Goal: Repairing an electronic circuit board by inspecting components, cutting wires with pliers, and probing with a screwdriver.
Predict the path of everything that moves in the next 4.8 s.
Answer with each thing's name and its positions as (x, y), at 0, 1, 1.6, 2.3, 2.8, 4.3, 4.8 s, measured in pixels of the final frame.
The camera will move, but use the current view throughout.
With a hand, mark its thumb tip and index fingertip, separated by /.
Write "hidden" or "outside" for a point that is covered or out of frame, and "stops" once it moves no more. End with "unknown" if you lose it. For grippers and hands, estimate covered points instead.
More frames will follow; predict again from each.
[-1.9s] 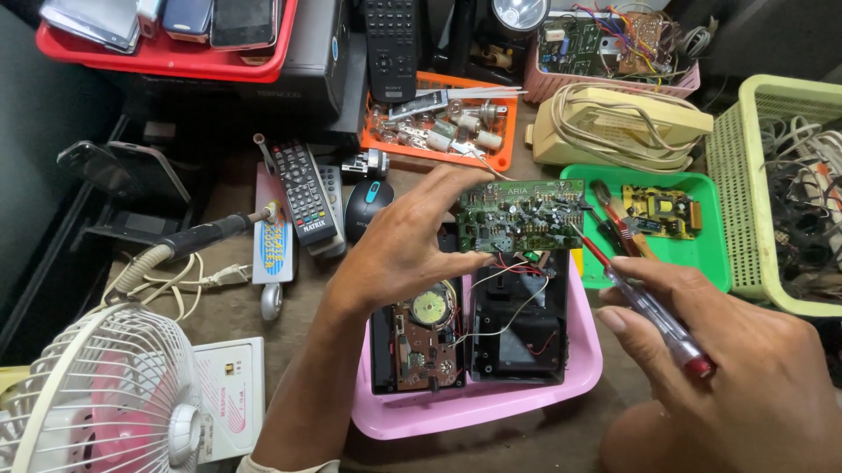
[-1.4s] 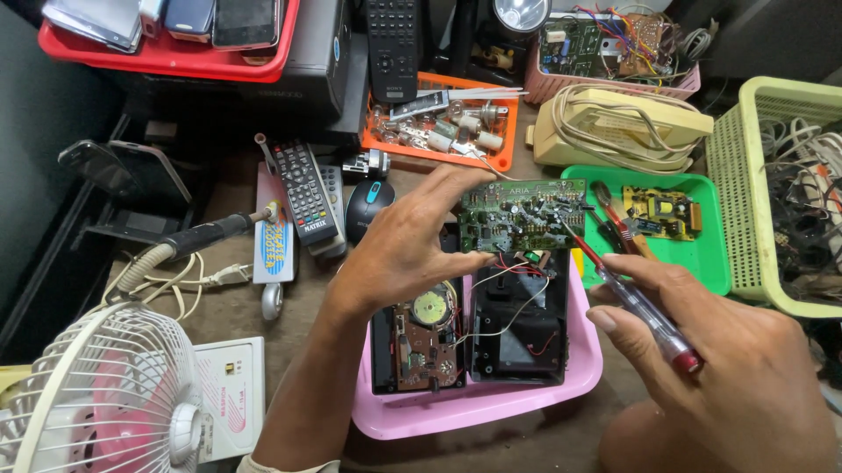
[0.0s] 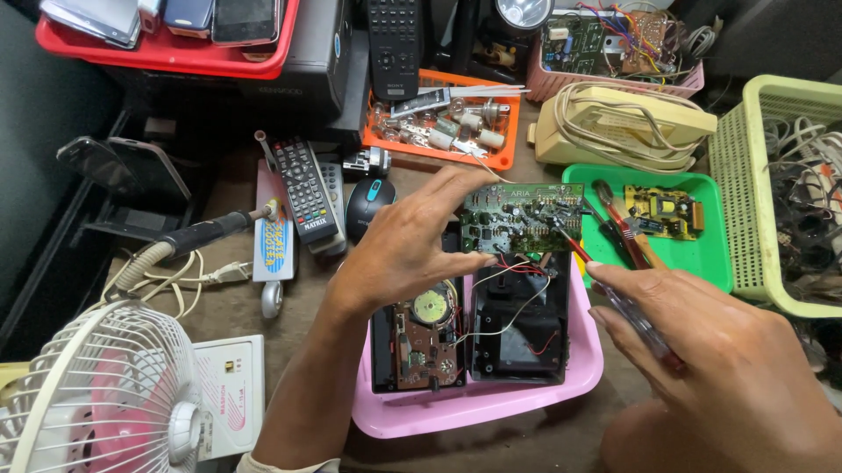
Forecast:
red and clear tester screwdriver: (624, 302) (637, 304) (640, 301) (642, 304) (660, 304) (632, 300) (627, 289)
right hand: (604, 327)/(596, 270) (614, 330)/(609, 270) (628, 326)/(614, 276) (623, 331)/(615, 279) (630, 325)/(626, 275) (618, 324)/(604, 272) (604, 317)/(599, 265)

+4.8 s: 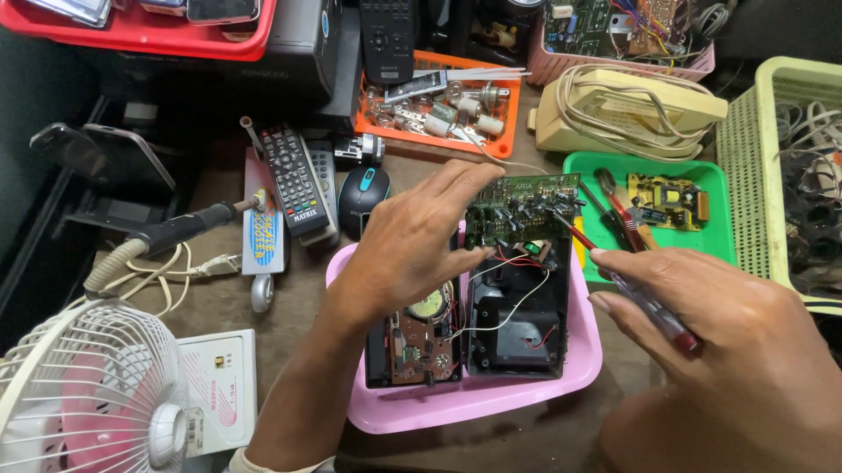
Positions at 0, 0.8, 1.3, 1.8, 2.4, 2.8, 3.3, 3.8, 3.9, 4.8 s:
green circuit board: (522, 209) (523, 203) (523, 200) (519, 190) (510, 164) (504, 161) (500, 161) (497, 159) (499, 160) (519, 198)
red and clear tester screwdriver: (631, 286) (633, 287) (613, 288) (602, 270) (576, 241) (561, 231) (556, 240) (598, 258) (613, 262) (674, 259)
left hand: (490, 257)/(500, 176) (493, 255)/(496, 166) (497, 253)/(492, 169) (506, 245)/(481, 163) (507, 223)/(462, 145) (503, 220)/(459, 144) (497, 216)/(455, 139) (488, 215)/(452, 134) (490, 217)/(457, 136) (493, 252)/(498, 155)
right hand: (607, 316)/(603, 262) (610, 314)/(599, 260) (592, 310)/(581, 262) (570, 281)/(570, 242) (549, 254)/(567, 210) (530, 252)/(557, 200) (535, 257)/(538, 209) (570, 284)/(574, 231) (578, 291)/(586, 233) unknown

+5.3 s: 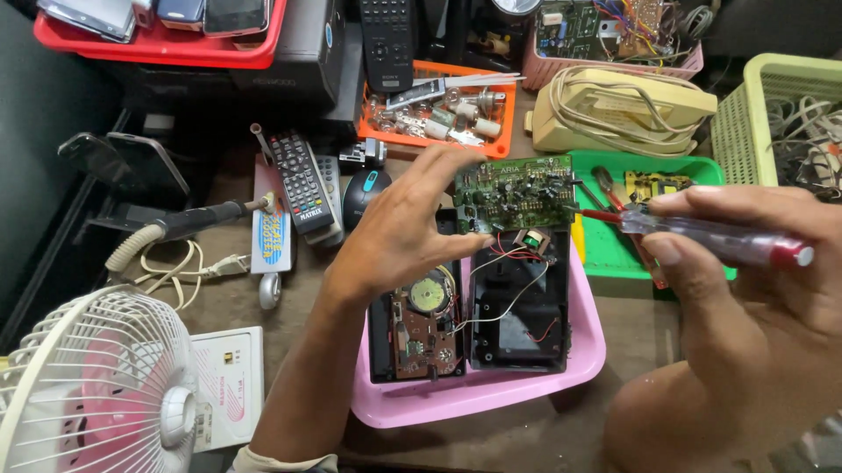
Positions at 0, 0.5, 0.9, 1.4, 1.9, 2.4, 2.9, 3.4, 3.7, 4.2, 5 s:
green circuit board: (514, 194) (514, 202) (514, 204) (515, 204) stops
red and clear tester screwdriver: (691, 233) (616, 222) (587, 219) (585, 222) (590, 219) (594, 216) (591, 217) (574, 224) (573, 219) (610, 219) (668, 221)
left hand: (489, 246)/(488, 159) (493, 251)/(488, 166) (495, 252)/(489, 170) (497, 252)/(490, 170) (500, 254)/(489, 170) (498, 255)/(491, 175) (498, 254)/(490, 176) (501, 256)/(491, 177) (502, 258)/(492, 181) (497, 255)/(490, 176) (498, 255)/(495, 171)
right hand: (657, 232)/(722, 200) (596, 233)/(632, 207) (568, 229)/(592, 202) (568, 233)/(586, 210) (574, 222)/(592, 199) (578, 218)/(601, 196) (575, 218)/(595, 196) (554, 227)/(571, 206) (555, 223)/(573, 204) (590, 218)/(613, 197) (657, 206)/(680, 202)

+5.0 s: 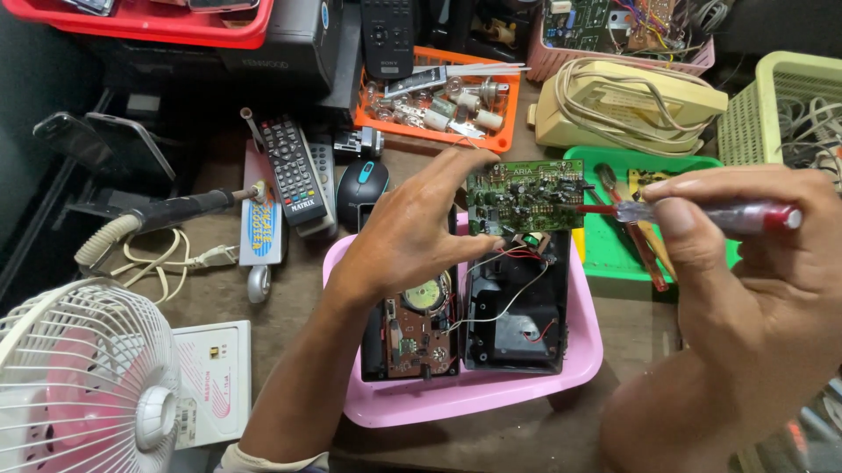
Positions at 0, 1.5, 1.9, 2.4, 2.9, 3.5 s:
green circuit board: (525, 197) (577, 250) (569, 268) (561, 290) (566, 262) (442, 225)
pink plastic tray: (467, 330) (467, 330) (459, 313) (456, 304) (453, 307) (451, 316)
left hand: (500, 246)/(499, 159) (361, 315)/(344, 278) (349, 327)/(325, 292) (336, 308)/(322, 271) (351, 317)/(328, 279) (382, 454)/(386, 427)
right hand: (673, 198)/(697, 194) (582, 299)/(618, 220) (562, 322)/(599, 270) (556, 350)/(592, 294) (574, 314)/(614, 249) (467, 263)/(487, 206)

